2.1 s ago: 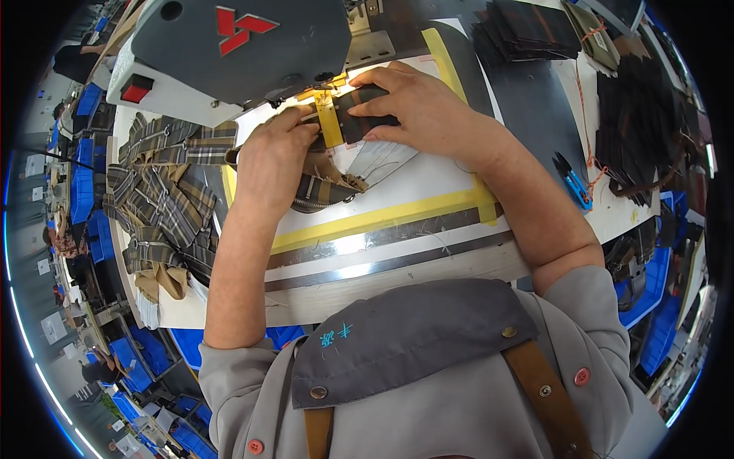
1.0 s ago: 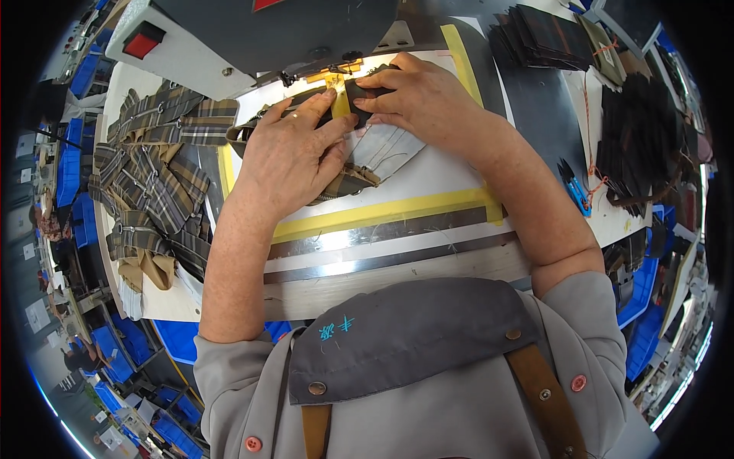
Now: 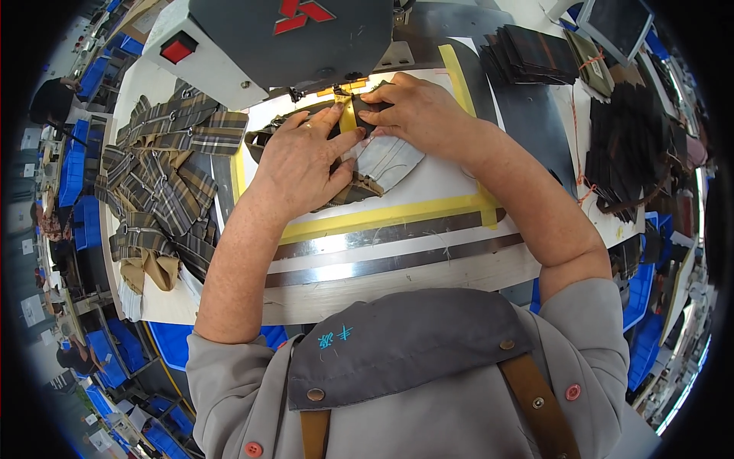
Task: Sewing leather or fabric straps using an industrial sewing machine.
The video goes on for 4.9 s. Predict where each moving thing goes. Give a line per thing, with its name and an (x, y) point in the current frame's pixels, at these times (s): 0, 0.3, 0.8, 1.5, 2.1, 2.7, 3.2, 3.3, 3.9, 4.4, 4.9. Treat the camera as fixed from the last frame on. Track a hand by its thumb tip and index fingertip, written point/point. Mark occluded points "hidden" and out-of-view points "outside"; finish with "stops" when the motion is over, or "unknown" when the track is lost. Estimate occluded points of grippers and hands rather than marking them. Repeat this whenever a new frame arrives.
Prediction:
plaid strap loop with dark panel: (353, 187) (357, 186) (335, 134) (302, 123) (302, 151) (454, 204) (626, 298) hidden hidden hidden hidden
plaid strap with metal rings: hidden hidden hidden hidden hidden hidden hidden hidden (174, 199) (143, 223) (297, 200)
left hand: (345, 158)/(357, 132) (348, 161)/(357, 131) (364, 161)/(352, 127) (355, 198)/(342, 160) (326, 220)/(313, 189) (277, 214)/(264, 178) (320, 190)/(316, 160) (316, 189)/(317, 162) (181, 222)/(175, 204) (120, 242)/(113, 227) (299, 233)/(298, 198)
right hand: (376, 136)/(366, 120) (378, 134)/(366, 119) (369, 117)/(365, 105) (357, 102)/(353, 89) (368, 145)/(353, 122) (535, 206)/(524, 174) (636, 299)/(652, 297) (621, 272)/(636, 265) (491, 242)/(483, 214) (439, 245)/(424, 214) (378, 156)/(366, 149)

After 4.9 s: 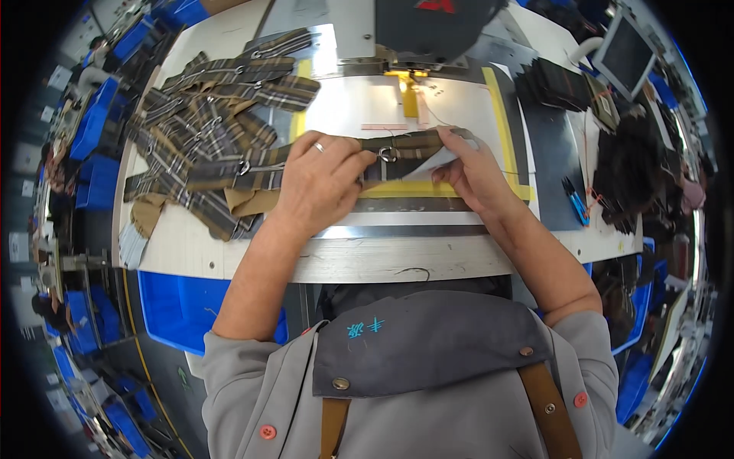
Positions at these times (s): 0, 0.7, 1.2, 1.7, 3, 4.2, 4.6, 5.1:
plaid strap with metal rings: (361, 157) (354, 133) (346, 114) (358, 97) (310, 99) (303, 99) stops
left hand: (355, 189)/(368, 152) (362, 132)/(327, 136) (363, 107)/(338, 111) (368, 103)/(349, 93) (383, 118)/(387, 101) (372, 113)/(376, 107) stops
right hand: (441, 132)/(425, 131) (428, 143)/(417, 118) (430, 130)/(430, 117) (419, 135)/(416, 122) (423, 136)/(420, 120) stops

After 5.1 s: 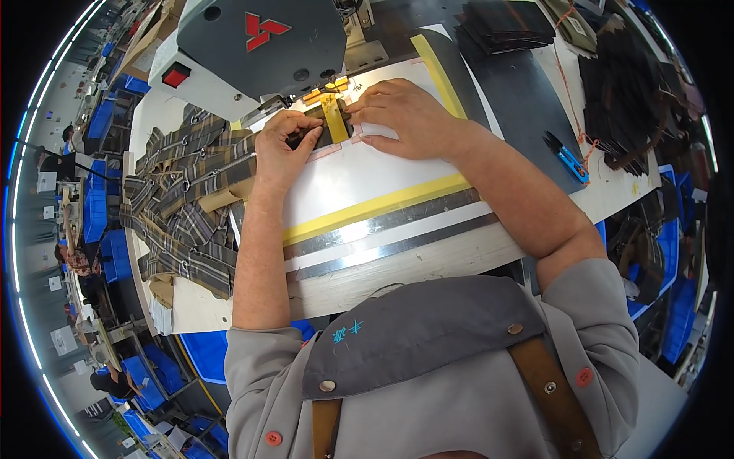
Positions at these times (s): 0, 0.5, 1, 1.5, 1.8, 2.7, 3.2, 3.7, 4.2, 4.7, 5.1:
dark plaid fabric panel: hidden hidden hidden hidden hidden (495, 13) (424, 76) (406, 111) (403, 148) (411, 150) (433, 150)
left hand: (315, 132)/(316, 122) (316, 126)/(314, 119) (321, 147)/(313, 123) (332, 153)/(327, 141) (324, 127)/(316, 122) (294, 122)/(289, 119) (381, 113)/(384, 105) (370, 127)/(376, 100) (357, 134)/(388, 127) (390, 149)/(396, 126) (403, 148)/(407, 126)
right hand: (368, 139)/(357, 122) (368, 137)/(356, 119) (360, 149)/(351, 130) (366, 159)/(354, 140) (439, 119)/(433, 100) (495, 23)/(500, 24) (459, 106)/(458, 99) (401, 170)/(407, 143) (397, 191)/(392, 112) (420, 174)/(402, 117) (463, 156)/(436, 125)

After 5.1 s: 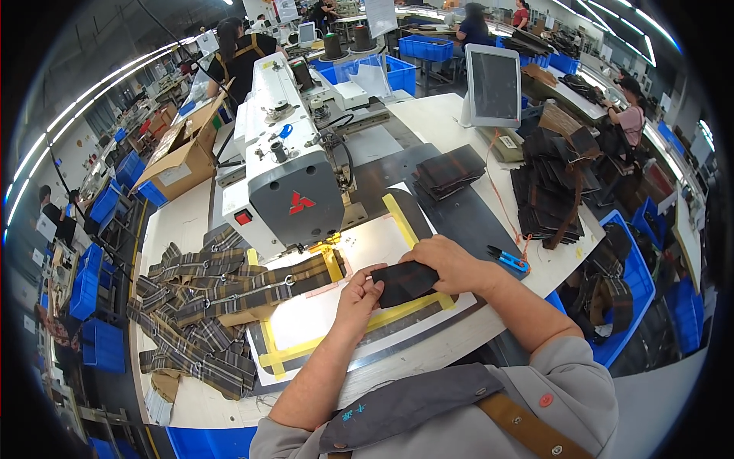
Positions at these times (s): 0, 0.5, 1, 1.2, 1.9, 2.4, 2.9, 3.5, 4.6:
dark plaid fabric panel: (404, 281) (458, 212) (388, 255) (382, 251) (362, 255) (362, 253) stops
left hand: (382, 283)/(384, 266) (383, 281)/(383, 268) (367, 289)/(366, 280) (339, 286)/(337, 272) (342, 285)/(332, 257) (354, 299)/(343, 265) (352, 299)/(341, 266) (346, 302)/(342, 270) (345, 293)/(339, 266)
right hand: (426, 281)/(404, 263) (475, 213)/(457, 203) (386, 268)/(365, 244) (377, 272)/(362, 245) (357, 277)/(348, 254) (362, 271)/(347, 259) (363, 266)/(348, 263) stops

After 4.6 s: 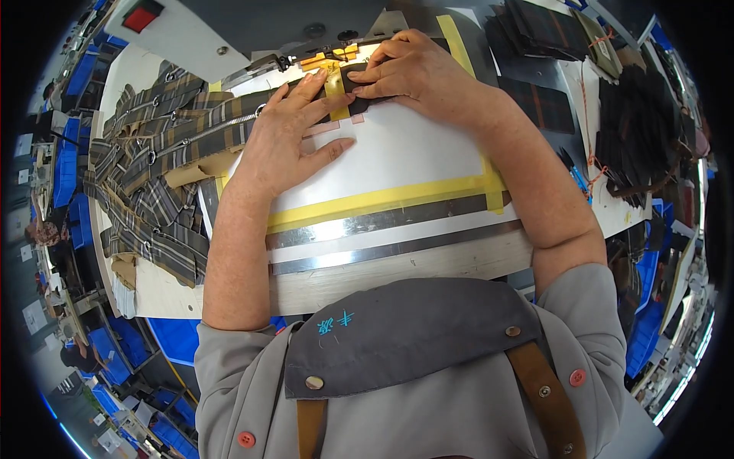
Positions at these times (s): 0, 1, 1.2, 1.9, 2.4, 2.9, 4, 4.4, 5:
plaid strap with metal rings: (212, 130) (221, 131) (218, 130) (214, 128) (206, 133) (202, 121) (184, 128) (203, 123) (86, 240)
dark plaid fabric panel: (388, 80) (383, 86) (382, 85) (383, 85) (388, 77) (398, 55) (383, 45) (390, 80) hidden
left hand: (349, 142)/(346, 98) (346, 149)/(346, 104) (346, 149)/(345, 106) (346, 151)/(347, 106) (349, 143)/(347, 101) (347, 123)/(345, 80) (284, 89)/(268, 74) (293, 115)/(260, 95) (27, 293)/(30, 258)
right hand: (379, 101)/(359, 92) (375, 101)/(355, 98) (377, 100)/(355, 95) (378, 99)/(360, 97) (382, 101)/(360, 93) (374, 77)/(358, 69) (369, 86)/(357, 60) (392, 143)/(381, 106) (350, 305)/(302, 218)

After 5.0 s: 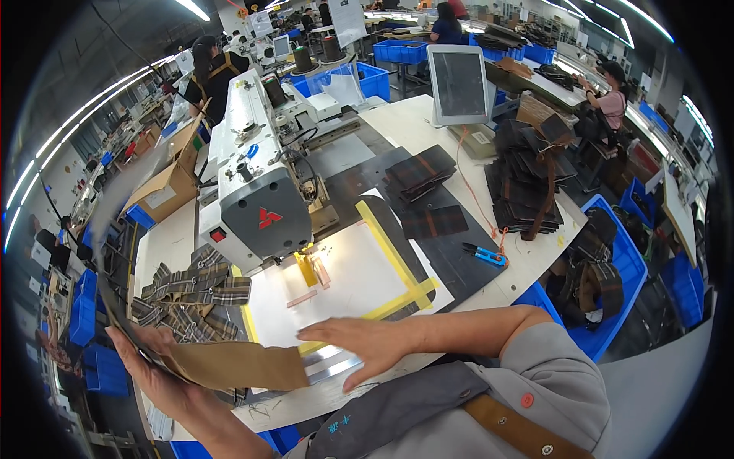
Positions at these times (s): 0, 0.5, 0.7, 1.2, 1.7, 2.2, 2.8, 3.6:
plaid strap with metal rings: (155, 347) (232, 335) (248, 342) (253, 336) (230, 316) (230, 302) (240, 303) (240, 302)
left hand: (117, 336)/(124, 323) (160, 338)/(160, 333) (168, 341)/(163, 345) (308, 321)/(298, 330) (278, 277)/(265, 292) (271, 273)/(257, 284) (308, 293)/(307, 273) (305, 292)/(301, 277)
right hand: (344, 388)/(302, 336) (314, 370)/(299, 326) (322, 359)/(306, 322) (334, 322)/(331, 303) (331, 285)/(327, 277) (328, 283)/(319, 273) (328, 286)/(322, 273) (338, 279)/(330, 276)

